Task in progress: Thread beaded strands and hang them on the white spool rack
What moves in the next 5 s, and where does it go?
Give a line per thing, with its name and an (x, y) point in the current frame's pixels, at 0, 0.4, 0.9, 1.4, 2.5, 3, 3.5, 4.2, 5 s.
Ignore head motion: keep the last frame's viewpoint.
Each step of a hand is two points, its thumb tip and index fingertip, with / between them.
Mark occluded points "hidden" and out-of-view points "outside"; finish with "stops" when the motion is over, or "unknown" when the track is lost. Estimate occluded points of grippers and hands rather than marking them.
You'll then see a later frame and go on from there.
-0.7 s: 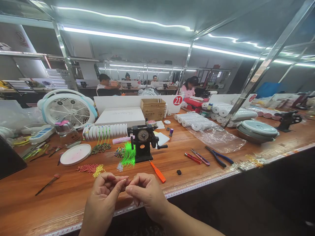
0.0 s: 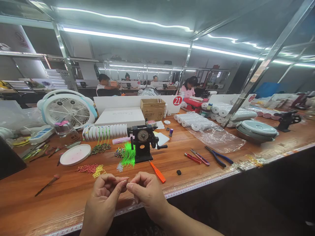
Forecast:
short red cord with dark bead: (127, 183) (126, 183) (130, 183) (131, 180) (135, 166) (140, 167) (141, 175) (140, 166) (139, 174)
left hand: (127, 180)/(115, 179) (128, 184)/(119, 183) (131, 184)/(130, 183) (130, 180)/(130, 185) (131, 177)/(135, 181) (139, 168)/(140, 173) (142, 165)/(141, 167) (143, 165)/(142, 168) (142, 171)/(141, 174)
right hand: (128, 186)/(133, 189) (126, 183)/(131, 180) (132, 178)/(134, 186) (134, 175)/(136, 182) (139, 163)/(138, 162) (146, 165)/(142, 167) (147, 160)/(145, 163) (140, 167)/(140, 167) (142, 183)/(137, 185)

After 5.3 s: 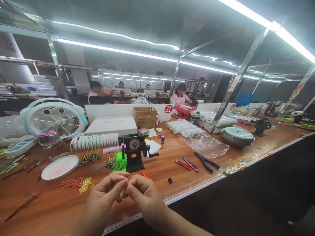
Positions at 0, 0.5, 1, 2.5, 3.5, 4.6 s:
short red cord with dark bead: (127, 184) (131, 186) (131, 185) (127, 195) (122, 192) (118, 195)
left hand: (126, 179)/(125, 183) (129, 188)/(126, 189) (131, 184)/(130, 189) (126, 189)/(126, 194) (126, 186)/(121, 191) (125, 184)/(122, 188)
right hand: (128, 188)/(130, 196) (134, 179)/(137, 188) (136, 180)/(136, 176) (132, 185)/(132, 190) (124, 193)/(124, 199) (123, 187)/(127, 193)

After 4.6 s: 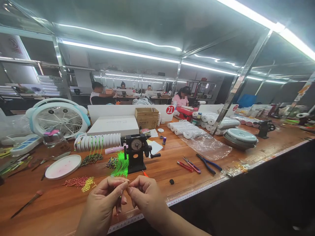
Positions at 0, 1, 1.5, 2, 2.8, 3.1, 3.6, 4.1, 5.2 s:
short red cord with dark bead: (122, 195) (123, 195) (125, 194) (123, 195) (116, 196) (115, 195) (126, 188) (124, 202) (127, 209)
left hand: (128, 183)/(125, 187) (129, 184)/(127, 186) (129, 184)/(127, 186) (127, 184)/(126, 186) (119, 181)/(116, 189) (119, 182)/(115, 176) (124, 187)/(127, 190) (123, 186)/(122, 197) (125, 188)/(124, 197)
right hand: (126, 187)/(130, 193) (130, 185)/(130, 190) (130, 188)/(130, 193) (132, 181)/(133, 189) (129, 190)/(131, 195) (135, 175)/(138, 182) (129, 183)/(131, 191) (127, 194)/(128, 198) (131, 190)/(132, 196)

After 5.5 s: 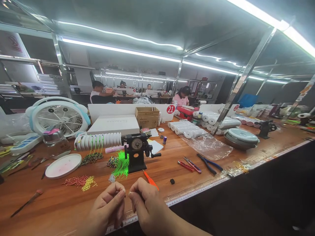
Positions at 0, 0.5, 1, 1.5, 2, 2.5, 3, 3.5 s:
short red cord with dark bead: (123, 219) (112, 216) (110, 210) (122, 194) (127, 195) (128, 195) (127, 199) (126, 200)
purple thread snips: (193, 165) (193, 165) (193, 165) (193, 165) (193, 165) (193, 165) (191, 163) (192, 156)
left hand: (125, 190)/(123, 200) (121, 193)/(120, 203) (121, 188)/(119, 199) (124, 173)/(123, 181) (126, 175)/(125, 180) (121, 185)/(120, 192) (117, 192)/(115, 201) (112, 191)/(111, 197)
right hand: (132, 195)/(132, 201) (131, 200)/(132, 206) (130, 199)/(135, 204) (133, 204)/(137, 206) (132, 212)/(135, 213) (175, 163)/(175, 167) (194, 165)/(195, 166) (195, 160)/(192, 162)

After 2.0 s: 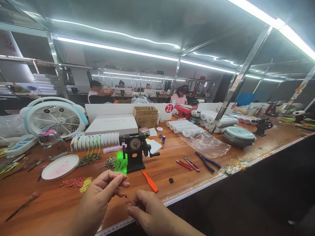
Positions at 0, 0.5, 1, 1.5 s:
purple thread snips: (191, 163) (191, 163) (190, 162) (190, 155)
left hand: (124, 175)/(123, 181) (119, 186)/(118, 193) (115, 193)/(113, 202) (110, 192)/(109, 199)
right hand: (131, 213)/(134, 213) (173, 162)/(173, 166) (193, 163)/(193, 165) (193, 159)/(191, 161)

